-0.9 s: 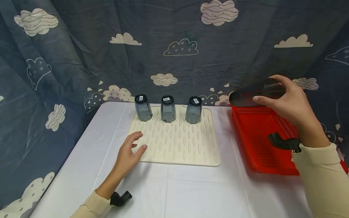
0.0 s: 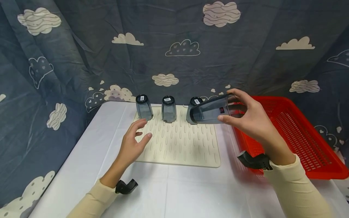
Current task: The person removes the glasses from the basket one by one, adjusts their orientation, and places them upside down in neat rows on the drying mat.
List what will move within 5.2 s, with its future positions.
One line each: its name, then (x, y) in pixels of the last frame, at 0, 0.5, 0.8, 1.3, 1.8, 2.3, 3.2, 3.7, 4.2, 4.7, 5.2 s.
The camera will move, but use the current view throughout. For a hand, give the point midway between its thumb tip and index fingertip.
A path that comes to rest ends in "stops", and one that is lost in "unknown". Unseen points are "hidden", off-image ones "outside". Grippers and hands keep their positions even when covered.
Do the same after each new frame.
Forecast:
smoky blue drinking glass: (213, 111) (198, 116) (189, 119) (180, 126) (172, 132) (171, 137) (173, 134) (171, 135) (156, 128) (137, 126) (133, 130)
left hand: (155, 127) (161, 126) (163, 128) (165, 130) (167, 132) (168, 136) (166, 132) (165, 131) (154, 125) (139, 122) (136, 123)
right hand: (226, 104) (210, 111) (202, 114) (192, 121) (187, 128) (186, 132) (189, 134) (187, 136) (191, 136) (203, 138) (209, 141)

